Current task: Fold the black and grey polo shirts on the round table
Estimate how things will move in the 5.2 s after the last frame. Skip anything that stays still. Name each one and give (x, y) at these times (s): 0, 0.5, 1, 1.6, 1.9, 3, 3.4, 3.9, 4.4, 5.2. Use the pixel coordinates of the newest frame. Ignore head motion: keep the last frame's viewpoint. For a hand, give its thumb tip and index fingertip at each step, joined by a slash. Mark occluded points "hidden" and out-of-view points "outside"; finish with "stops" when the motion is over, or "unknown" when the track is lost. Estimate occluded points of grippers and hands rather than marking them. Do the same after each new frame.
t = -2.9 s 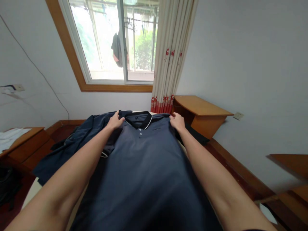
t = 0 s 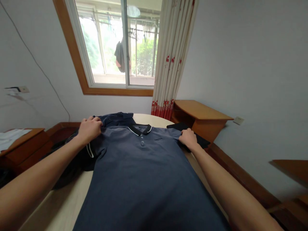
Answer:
grey polo shirt with black collar: (146, 173) (143, 172) (143, 177) (143, 177) (139, 181) (137, 179) (136, 177) (134, 176) (136, 176) (139, 177)
left hand: (100, 128)/(103, 128) (131, 136)/(129, 131) (136, 145)/(134, 138) (128, 163)/(130, 153) (95, 135)/(85, 131) (119, 131)/(114, 132) (129, 135)/(123, 134) (113, 125)/(109, 126) (120, 133)/(118, 128) (128, 140)/(123, 133)
right hand: (181, 135)/(181, 135) (153, 134)/(156, 130) (156, 138)/(159, 134) (158, 144)/(160, 139) stops

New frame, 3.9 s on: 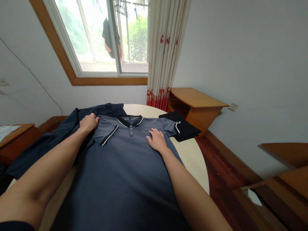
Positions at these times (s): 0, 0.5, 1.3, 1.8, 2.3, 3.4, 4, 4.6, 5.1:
grey polo shirt with black collar: (127, 166) (129, 166) (131, 167) (134, 166) hidden (135, 164) (133, 161) (130, 167) (131, 175)
left hand: (100, 118)/(96, 119) (108, 126)/(106, 121) (117, 132)/(112, 126) (116, 132)/(113, 127) (112, 130)/(115, 128) (113, 132)/(116, 128) (119, 128)/(118, 122) (119, 135)/(118, 127) (118, 143)/(115, 134)
right hand: (147, 136)/(149, 131) (147, 137)/(149, 131) (147, 136)/(149, 131) (167, 122)/(171, 119) unknown

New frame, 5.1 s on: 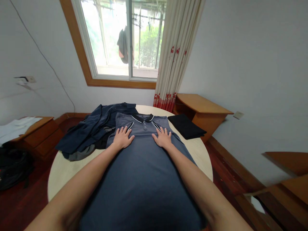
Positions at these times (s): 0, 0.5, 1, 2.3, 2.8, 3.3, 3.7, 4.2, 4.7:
grey polo shirt with black collar: (143, 164) (143, 156) (144, 161) (162, 164) (157, 162) (155, 149) (154, 148) (154, 149) (154, 151)
left hand: (134, 135)/(131, 129) (134, 129)/(131, 124) (121, 149)/(121, 142) (155, 173)/(152, 164) (122, 122)/(123, 118) (128, 111)/(128, 111) (136, 116)/(137, 113) (138, 117)/(135, 113) (140, 125)/(136, 121)
right hand: (152, 133)/(157, 129) (152, 128)/(156, 123) (156, 134)/(156, 130) (148, 144)/(145, 142) (144, 153)/(140, 145) (148, 151)/(142, 152) (148, 156)/(143, 154) stops

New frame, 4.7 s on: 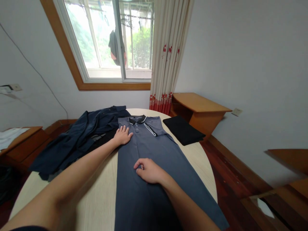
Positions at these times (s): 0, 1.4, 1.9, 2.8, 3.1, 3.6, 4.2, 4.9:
grey polo shirt with black collar: (149, 160) (156, 167) (150, 170) (148, 161) (147, 161) (146, 161) (145, 166) (145, 166)
left hand: (132, 132)/(128, 127) (148, 206)/(154, 200) (158, 189)/(165, 176) (170, 208)/(169, 204) (172, 212)/(170, 207) (170, 219)/(169, 213) (138, 163)/(137, 151) (132, 131)/(130, 128)
right hand: (137, 172)/(133, 170) (191, 174)/(195, 170) (174, 195)/(169, 182) (153, 121)/(153, 120) (146, 120)/(147, 118) (142, 127)/(143, 123) (143, 129)/(145, 125) (144, 126)/(145, 121)

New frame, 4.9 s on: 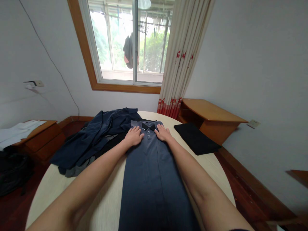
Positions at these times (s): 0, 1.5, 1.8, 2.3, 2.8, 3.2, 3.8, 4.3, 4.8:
grey polo shirt with black collar: (152, 168) (152, 168) (155, 178) (154, 179) (157, 160) (153, 159) (156, 185) stops
left hand: (144, 135)/(142, 131) outside (114, 221)/(129, 218) (125, 229)/outside unknown
right hand: (155, 130)/(156, 125) (173, 219)/(163, 189) (187, 195)/(176, 182) (185, 215)/(178, 213) (183, 162)/(182, 164) (176, 169)/(175, 158) (179, 173)/(176, 168) (168, 154)/(164, 149) (171, 155)/(166, 148)

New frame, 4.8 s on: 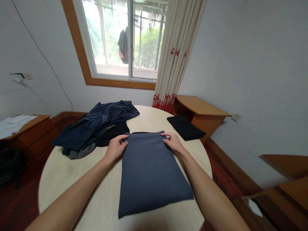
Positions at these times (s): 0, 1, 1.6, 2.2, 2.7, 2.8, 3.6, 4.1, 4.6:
grey polo shirt with black collar: (151, 169) (148, 164) (149, 160) (151, 151) (152, 149) (151, 145) (149, 142) (147, 142) (146, 142)
left hand: (128, 141)/(129, 135) (134, 144)/(131, 135) (134, 152)/(132, 143) (124, 162)/(136, 156) (130, 154)/(134, 156) (132, 145)/(133, 147) (133, 146)/(130, 133) (132, 143)/(132, 129) (130, 144)/(131, 128)
right hand: (163, 140)/(159, 135) (157, 139)/(160, 133) (166, 142)/(164, 139) (174, 149)/(167, 146) (174, 155)/(171, 152) (173, 147)/(171, 145) (166, 139)/(166, 134) (165, 140)/(162, 132) (165, 141)/(160, 132)

